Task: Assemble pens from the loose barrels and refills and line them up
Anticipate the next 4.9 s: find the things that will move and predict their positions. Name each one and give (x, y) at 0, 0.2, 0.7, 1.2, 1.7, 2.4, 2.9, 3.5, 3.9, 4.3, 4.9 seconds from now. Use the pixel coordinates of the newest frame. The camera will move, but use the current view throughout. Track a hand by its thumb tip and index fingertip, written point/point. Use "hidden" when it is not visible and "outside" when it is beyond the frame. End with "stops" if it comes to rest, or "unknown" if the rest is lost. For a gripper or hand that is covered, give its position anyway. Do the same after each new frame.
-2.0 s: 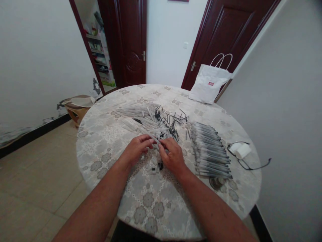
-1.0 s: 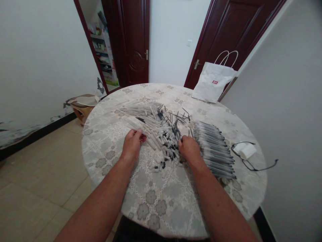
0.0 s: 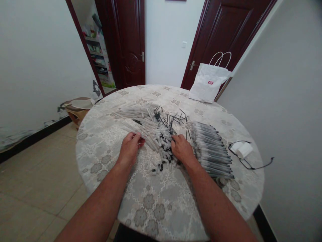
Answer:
translucent pen barrel: hidden hidden hidden (140, 137) (141, 136) (141, 135) (147, 138) (151, 142) (145, 134) stops
thin black pen refill: hidden hidden (167, 134) (170, 132) (170, 133) (158, 140) (157, 142) (157, 145) hidden hidden hidden
left hand: (142, 133)/(142, 136) (143, 133)/(142, 137) (144, 133)/(143, 138) (142, 133)/(142, 137) (143, 132)/(142, 136) (145, 132)/(143, 134) (153, 137)/(150, 137) (156, 143)/(155, 143) (143, 133)/(144, 135) (144, 133)/(144, 135) (146, 133)/(145, 136)
right hand: (174, 142)/(173, 138) (171, 142)/(170, 142) (171, 142)/(168, 142) (176, 142)/(172, 138) (176, 142)/(173, 141) (167, 145)/(165, 145) (164, 147)/(159, 145) (160, 151)/(163, 149) (172, 143)/(171, 143) (173, 149)/(168, 147) (171, 149)/(169, 147)

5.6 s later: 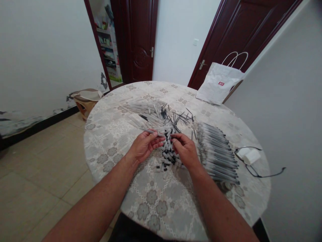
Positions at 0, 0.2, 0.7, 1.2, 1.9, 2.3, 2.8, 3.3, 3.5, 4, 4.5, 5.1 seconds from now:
translucent pen barrel: (155, 134) (156, 134) (156, 135) (156, 135) (155, 136) (156, 137) (156, 136) (156, 136) (156, 136) (156, 136) (156, 136) (160, 138)
left hand: (159, 134)/(157, 133) (160, 136)/(159, 134) (161, 137)/(160, 134) (162, 137)/(161, 135) (164, 139)/(161, 138) (164, 139)/(161, 139) (164, 139)/(161, 138) (163, 138)/(161, 138) (164, 139)/(161, 138) (164, 139)/(162, 139) (164, 139)/(161, 138) (162, 137)/(162, 141)
right hand: (174, 140)/(171, 137) (170, 140)/(170, 138) (169, 141)/(168, 139) (169, 141)/(169, 139) (172, 140)/(170, 146) (171, 142)/(169, 150) (170, 142)/(169, 148) (169, 143)/(168, 146) (171, 142)/(169, 149) (170, 142)/(170, 150) (171, 142)/(170, 146) (168, 144)/(166, 141)

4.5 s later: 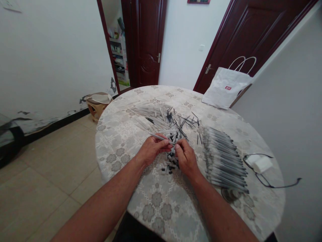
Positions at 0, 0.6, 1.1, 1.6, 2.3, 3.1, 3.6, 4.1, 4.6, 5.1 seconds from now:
translucent pen barrel: (162, 138) (166, 141) (181, 131) (180, 133) (169, 134) (162, 138) (162, 138) (165, 139) (183, 138) (218, 138)
left hand: (170, 141)/(167, 140) (168, 139)/(168, 143) (157, 144)/(160, 142) (164, 146)/(163, 143) (155, 131)/(153, 127) (153, 129)/(151, 127) (155, 130)/(153, 130) (157, 131)/(155, 131) (168, 139)/(166, 141) (166, 142)/(164, 143)
right hand: (177, 145)/(176, 149) (174, 147)/(172, 143) (188, 140)/(186, 137) (187, 140)/(185, 138) (180, 145)/(178, 143) (174, 149)/(171, 147) (174, 149)/(170, 144) (173, 145)/(172, 147) (195, 144)/(194, 144) (229, 143)/(226, 142)

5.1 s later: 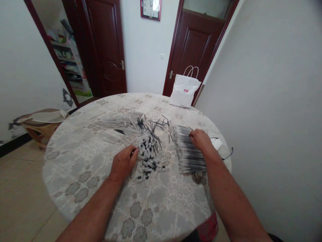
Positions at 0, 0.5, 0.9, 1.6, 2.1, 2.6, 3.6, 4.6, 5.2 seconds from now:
left hand: (138, 151)/(137, 153) (138, 153)/(138, 154) (138, 153)/(138, 154) (129, 156)/(134, 152) (128, 157)/(133, 154) (130, 159)/(133, 156) (129, 158)/(125, 156) (134, 145)/(131, 148) (131, 144)/(129, 147)
right hand: (192, 137)/(190, 136) (189, 137)/(187, 136) (161, 154)/(157, 152) (151, 156)/(149, 155) (158, 152)/(158, 150) (163, 154)/(162, 151) (162, 151)/(165, 150) (158, 148)/(158, 148) (158, 145)/(156, 144)

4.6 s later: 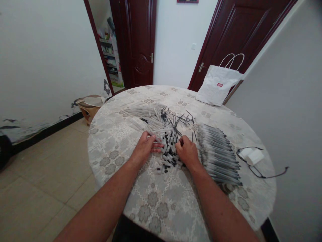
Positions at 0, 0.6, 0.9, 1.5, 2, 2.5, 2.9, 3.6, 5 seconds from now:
translucent pen barrel: (152, 137) (151, 135) (146, 133) (148, 134) (155, 137) stops
thin black pen refill: (176, 132) (174, 131) (165, 138) (165, 138) (166, 141) hidden hidden hidden hidden
left hand: (157, 135)/(154, 137) (155, 133)/(152, 135) (149, 130)/(148, 133) (152, 131)/(149, 133) (159, 135)/(158, 138) (157, 135)/(156, 137) (153, 133)/(153, 135) (155, 134)/(154, 135) (157, 135)/(155, 135)
right hand: (180, 143)/(180, 143) (181, 140)/(178, 139) (179, 144)/(176, 144) (178, 145)/(174, 144) (175, 148)/(172, 144) (178, 144)/(177, 144) (191, 148)/(186, 145) (179, 152)/(177, 152) (177, 149)/(176, 149)

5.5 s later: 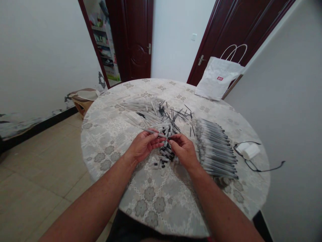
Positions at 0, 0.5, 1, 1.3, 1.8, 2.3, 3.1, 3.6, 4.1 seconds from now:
left hand: (159, 135)/(157, 132) (161, 136)/(159, 134) (162, 137)/(159, 135) (162, 138)/(160, 136) stops
right hand: (170, 141)/(170, 139) (170, 141)/(170, 139) (171, 140)/(170, 140) (173, 140)/(172, 148) (173, 141)/(171, 150) (172, 142)/(170, 149) (173, 142)/(171, 147) (172, 142)/(171, 147) (172, 142)/(171, 151)

